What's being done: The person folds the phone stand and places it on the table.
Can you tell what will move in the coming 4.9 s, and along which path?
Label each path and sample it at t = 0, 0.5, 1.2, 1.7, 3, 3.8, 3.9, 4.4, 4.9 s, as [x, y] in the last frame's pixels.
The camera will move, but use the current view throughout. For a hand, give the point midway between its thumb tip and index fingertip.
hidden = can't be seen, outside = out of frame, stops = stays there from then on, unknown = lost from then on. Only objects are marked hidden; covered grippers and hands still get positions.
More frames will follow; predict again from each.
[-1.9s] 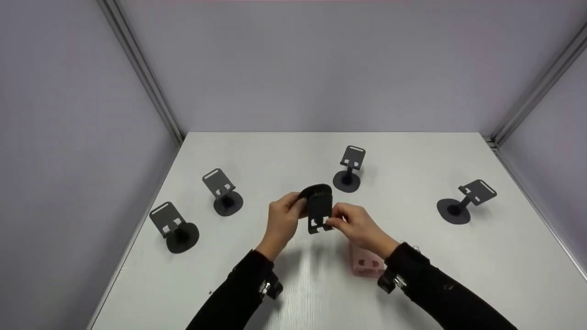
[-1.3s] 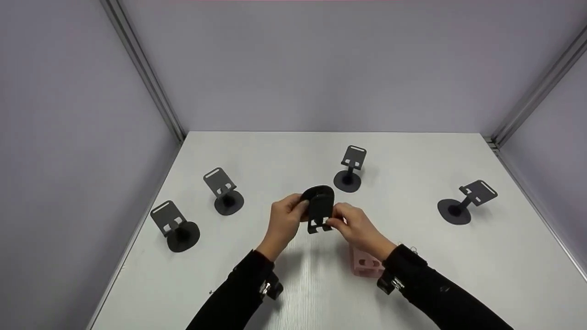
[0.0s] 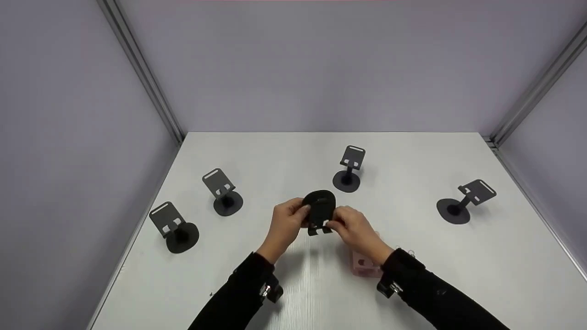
dark gray folding phone stand: [319, 210] [319, 214] [318, 228] [319, 244] [318, 254] stops
left hand: [312, 207] [311, 210] [309, 219] [309, 233] [295, 235] [242, 196] [234, 193] [190, 188] [167, 201]
right hand: [329, 225] [329, 230] [330, 240] [343, 232] [383, 215] stops

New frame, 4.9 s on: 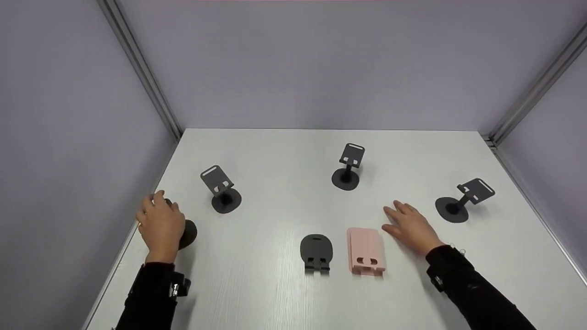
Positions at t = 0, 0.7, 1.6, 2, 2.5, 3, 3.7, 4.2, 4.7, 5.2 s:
dark gray folding phone stand: [178, 225] [176, 227] [215, 229] [243, 225] [271, 213] [290, 212] [310, 214] [318, 218] [324, 219] [319, 208]
left hand: [164, 198] [162, 209] [203, 203] [236, 197] [269, 191] [292, 193] [313, 197] [320, 203] [325, 205] [300, 188]
right hand: [385, 217] [384, 217] [384, 217] [384, 217] [384, 217] [384, 217] [346, 201] [325, 206] [327, 207] [332, 204]

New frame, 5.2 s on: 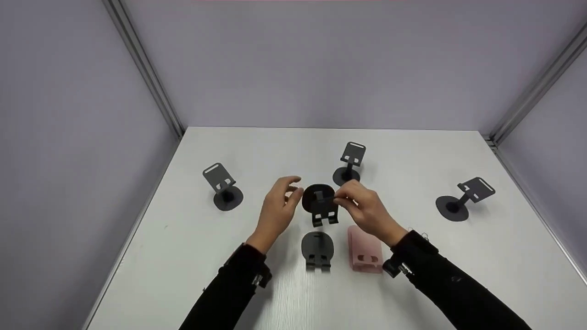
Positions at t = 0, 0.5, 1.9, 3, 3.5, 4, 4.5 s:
left hand: [302, 185] [303, 197] [303, 196] [307, 198] [308, 200] [306, 198] [298, 192]
right hand: [333, 201] [329, 204] [326, 207] [323, 206] [325, 207] [324, 208] [324, 218]

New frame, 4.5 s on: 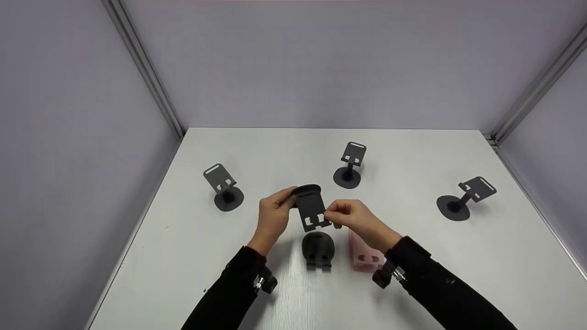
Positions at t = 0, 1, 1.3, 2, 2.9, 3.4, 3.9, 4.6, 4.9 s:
dark gray folding phone stand: [311, 206] [312, 207] [312, 207] [311, 207] [311, 209] [311, 210] [309, 211] [290, 224] [286, 233]
left hand: [298, 192] [299, 196] [300, 197] [302, 198] [302, 201] [302, 202] [299, 201] [282, 211] [277, 219]
right hand: [324, 218] [323, 224] [324, 224] [323, 224] [322, 225] [322, 226] [319, 229] [349, 215] [367, 211]

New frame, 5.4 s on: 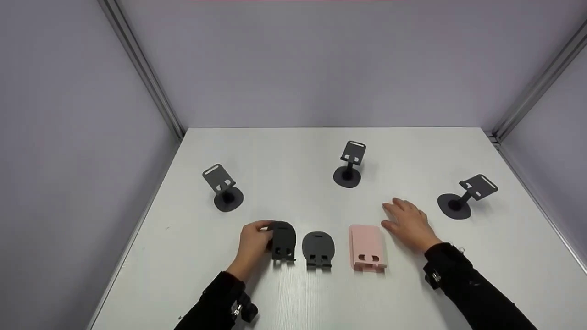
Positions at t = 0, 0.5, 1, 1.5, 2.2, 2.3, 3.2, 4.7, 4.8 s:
left hand: [272, 228] [272, 230] [268, 231] [266, 232] [260, 226] [259, 226] [259, 231] [257, 237] [257, 237]

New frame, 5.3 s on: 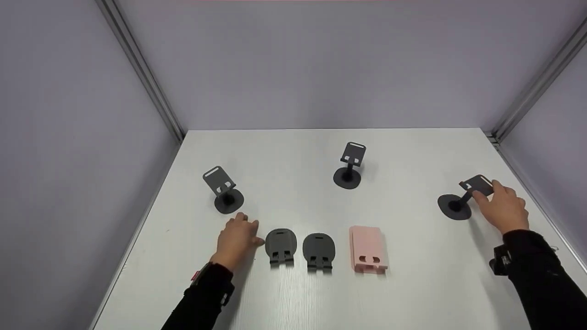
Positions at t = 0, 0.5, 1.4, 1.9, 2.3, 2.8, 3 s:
dark gray folding phone stand: [467, 196] [463, 198] [442, 201] [431, 203] [427, 200] [420, 187] [413, 184]
right hand: [486, 186] [487, 187] [464, 192] [457, 195] [450, 191] [439, 180] [435, 176]

